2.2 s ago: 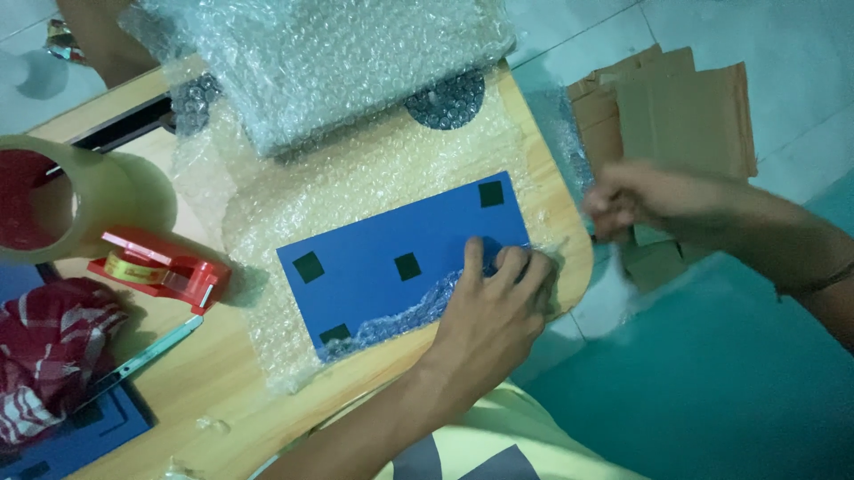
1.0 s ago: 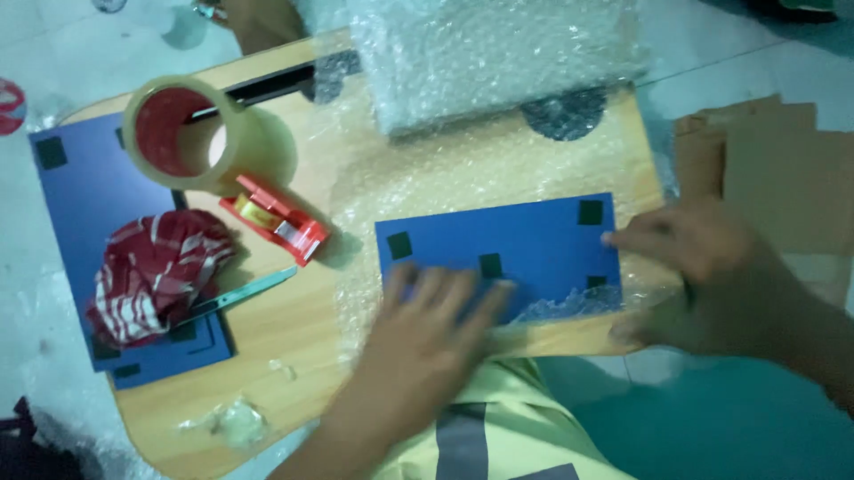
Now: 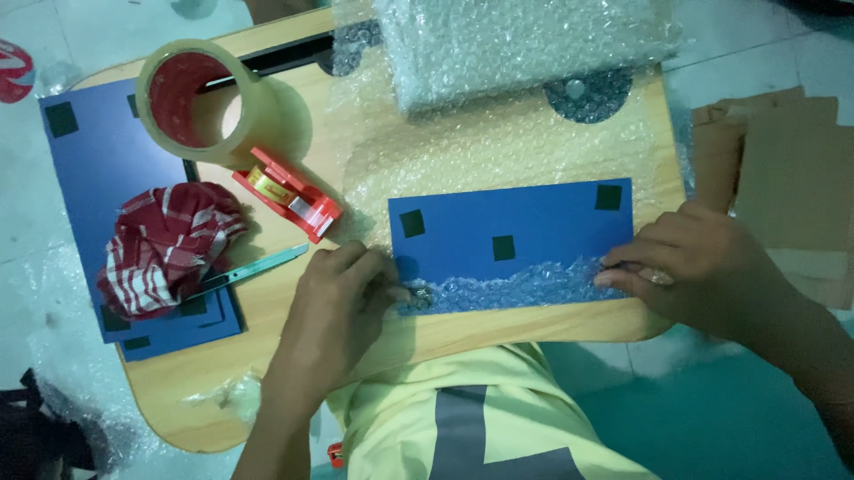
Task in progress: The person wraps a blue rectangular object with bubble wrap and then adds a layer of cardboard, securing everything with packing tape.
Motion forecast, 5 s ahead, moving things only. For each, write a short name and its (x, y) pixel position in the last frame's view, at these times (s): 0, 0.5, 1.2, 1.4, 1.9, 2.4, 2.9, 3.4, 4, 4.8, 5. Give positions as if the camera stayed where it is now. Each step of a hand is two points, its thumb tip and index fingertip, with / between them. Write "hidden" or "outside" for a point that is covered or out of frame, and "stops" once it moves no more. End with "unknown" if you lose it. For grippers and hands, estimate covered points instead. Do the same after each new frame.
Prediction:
red tape dispenser: (287, 195) (287, 195) (287, 195) (287, 195) (287, 195) (304, 206) (323, 227) (308, 211) (278, 206) (281, 196) (281, 198)
left hand: (391, 290)/(391, 286) (389, 286)/(399, 292) (401, 328)/(402, 321) (383, 327)/(388, 314) (373, 337)/(391, 312) (303, 289)/(286, 272) (283, 226)/(319, 180) (282, 228)/(289, 183) (229, 235)/(244, 176) (250, 208)/(254, 188) (262, 211)/(253, 197)
right hand: (606, 293)/(609, 268) (598, 317)/(593, 269) (498, 335)/(516, 283) (496, 331)/(519, 284) (296, 223)/(331, 230) (308, 215)/(346, 237) (310, 207)/(360, 239) (320, 208)/(344, 232) (314, 207)/(321, 223) (324, 183)/(326, 204) (324, 184)/(323, 207)

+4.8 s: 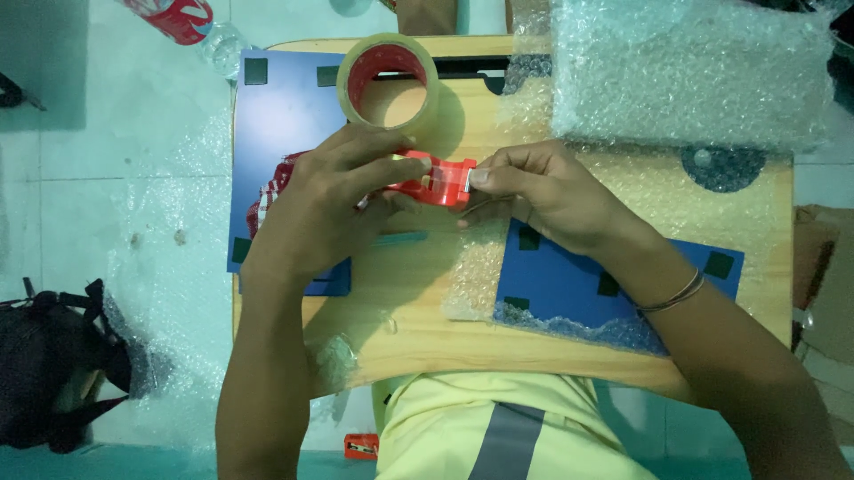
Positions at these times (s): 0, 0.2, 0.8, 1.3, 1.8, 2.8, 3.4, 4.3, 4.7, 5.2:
red tape dispenser: (432, 180) (433, 181) (435, 183) (438, 181) (437, 180) (411, 195) (404, 182) stops
piece of clear tape: hidden hidden hidden hidden hidden (519, 206) (520, 246) (527, 297) stops
left hand: (401, 183)/(423, 167) (409, 189)/(419, 174) (411, 186)/(415, 175) (414, 185)/(418, 174) (411, 186)/(413, 176) (394, 214)/(422, 154) (524, 243)/(507, 233) (511, 301)/(507, 305) (506, 292)/(506, 297) (502, 283)/(504, 286)
right hand: (475, 178)/(469, 196) (475, 179)/(464, 199) (477, 189)/(461, 204) (481, 189)/(476, 205) (481, 186)/(469, 207) (534, 220)/(519, 205) (523, 274)/(513, 246) (530, 314)/(525, 304) (521, 314)/(535, 313) (510, 305)/(542, 305)

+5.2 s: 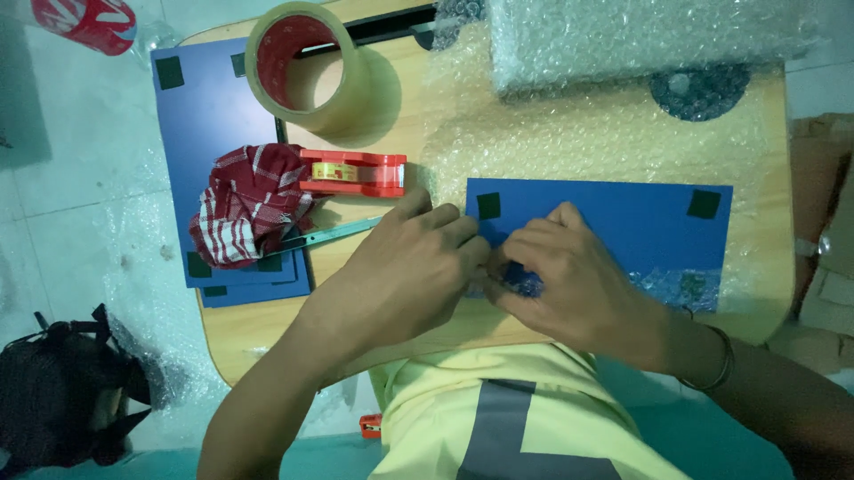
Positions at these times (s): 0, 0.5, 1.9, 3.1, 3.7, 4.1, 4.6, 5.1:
red tape dispenser: (351, 172) (351, 172) (351, 172) (446, 227) (450, 224) (451, 231) (441, 221) (436, 214)
piece of clear tape: (483, 273) (481, 261) (485, 254) hidden hidden hidden hidden hidden
left hand: (457, 266)/(460, 269) (456, 253)/(459, 256) (452, 237)/(474, 233) (398, 229)/(418, 205) (405, 225)/(441, 198) (395, 223)/(439, 194) (381, 215)/(426, 188) (385, 223)/(420, 181)
right hand: (471, 287)/(506, 282) (496, 294)/(497, 223) (490, 290)/(494, 213) (467, 273)/(476, 198) (470, 247)/(473, 238) (482, 230)/(466, 221) (491, 232)/(487, 251) (491, 233)/(489, 237)

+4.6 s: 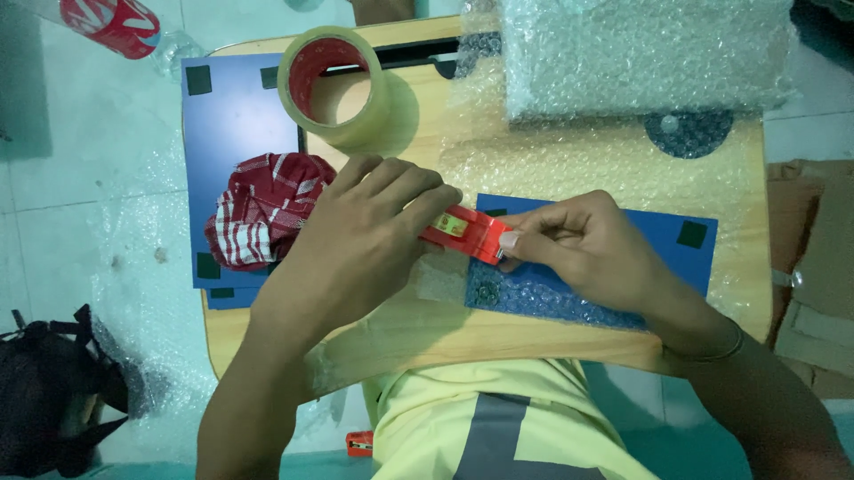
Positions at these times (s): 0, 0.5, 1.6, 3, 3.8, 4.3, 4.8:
red tape dispenser: (460, 229) (458, 223) (445, 218) (449, 215) (387, 198) (359, 198) (359, 198)
piece of clear tape: hidden hidden hidden hidden (517, 223) (521, 237) (592, 304)
left hand: (409, 220)/(453, 197) (411, 228)/(449, 190) (413, 226)/(438, 181) (434, 239)/(441, 183) (369, 230)/(383, 170) (530, 243)/(512, 246) (619, 310)/(596, 305)
right hand: (507, 242)/(502, 260) (507, 243)/(504, 247) (512, 245)/(514, 257) (514, 236)/(502, 246) (523, 249)/(521, 229) (522, 271)/(508, 248) (607, 302)/(598, 239)

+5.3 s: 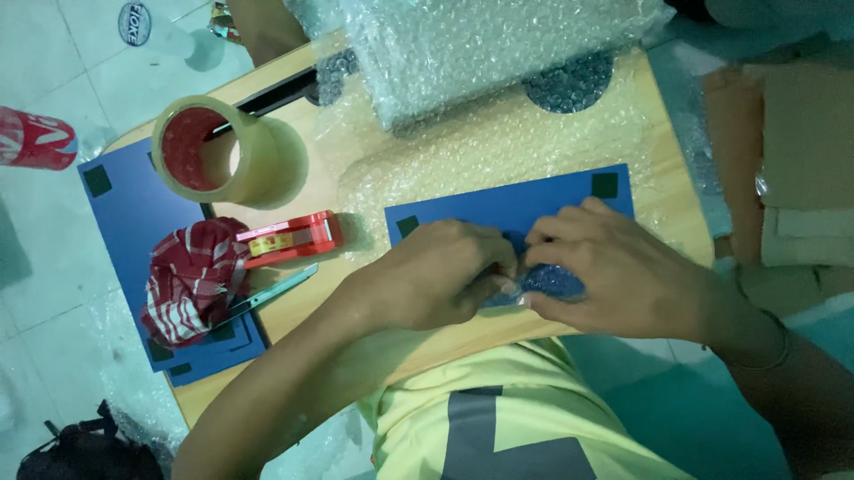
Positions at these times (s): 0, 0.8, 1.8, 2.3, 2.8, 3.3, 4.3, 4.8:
red tape dispenser: (287, 239) (287, 239) (287, 239) (287, 239) (287, 239) (287, 239) (343, 285) (350, 254)
piece of clear tape: (515, 283) (514, 268) (506, 262) (506, 262) (506, 262) hidden hidden hidden
left hand: (495, 283)/(502, 291) (510, 265)/(503, 271) (513, 252)/(493, 220) (511, 256)/(491, 226) (501, 260)/(489, 224) (281, 260)/(260, 217) (278, 338)/(267, 295) (283, 301)/(271, 256)
right hand: (525, 305)/(522, 277) (521, 292)/(527, 251) (520, 288)/(528, 220) (516, 286)/(526, 213) (515, 286)/(528, 209) (536, 258)/(547, 224) (346, 340)/(324, 286) (339, 296)/(344, 292)

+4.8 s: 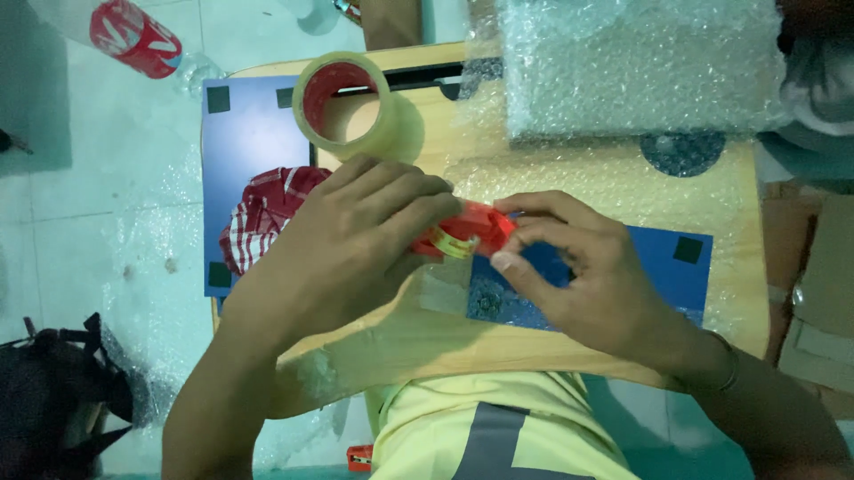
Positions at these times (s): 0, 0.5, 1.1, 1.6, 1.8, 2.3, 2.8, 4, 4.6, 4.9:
red tape dispenser: (463, 232) (460, 218) (466, 220) (462, 220) (462, 221) (464, 219) (416, 193) (366, 213) stops
piece of clear tape: hidden hidden hidden hidden hidden hidden (563, 235) (764, 213) (743, 291) (727, 294)
left hand: (439, 249)/(457, 203) (426, 231)/(444, 179) (440, 244)/(446, 175) (431, 244)/(444, 179) (432, 242)/(448, 179) (428, 236)/(446, 175) (392, 217)/(408, 148) (778, 197)/(769, 198) (741, 293)/(727, 296) (727, 298)/(711, 302)
right hand: (497, 259)/(495, 258) (529, 244)/(514, 244) (530, 247)/(519, 250) (526, 252)/(513, 256) (523, 255)/(513, 261) (526, 253)/(512, 257) (577, 233)/(563, 221) (702, 249)/outside (727, 287)/(750, 225) (752, 263)/(763, 219)

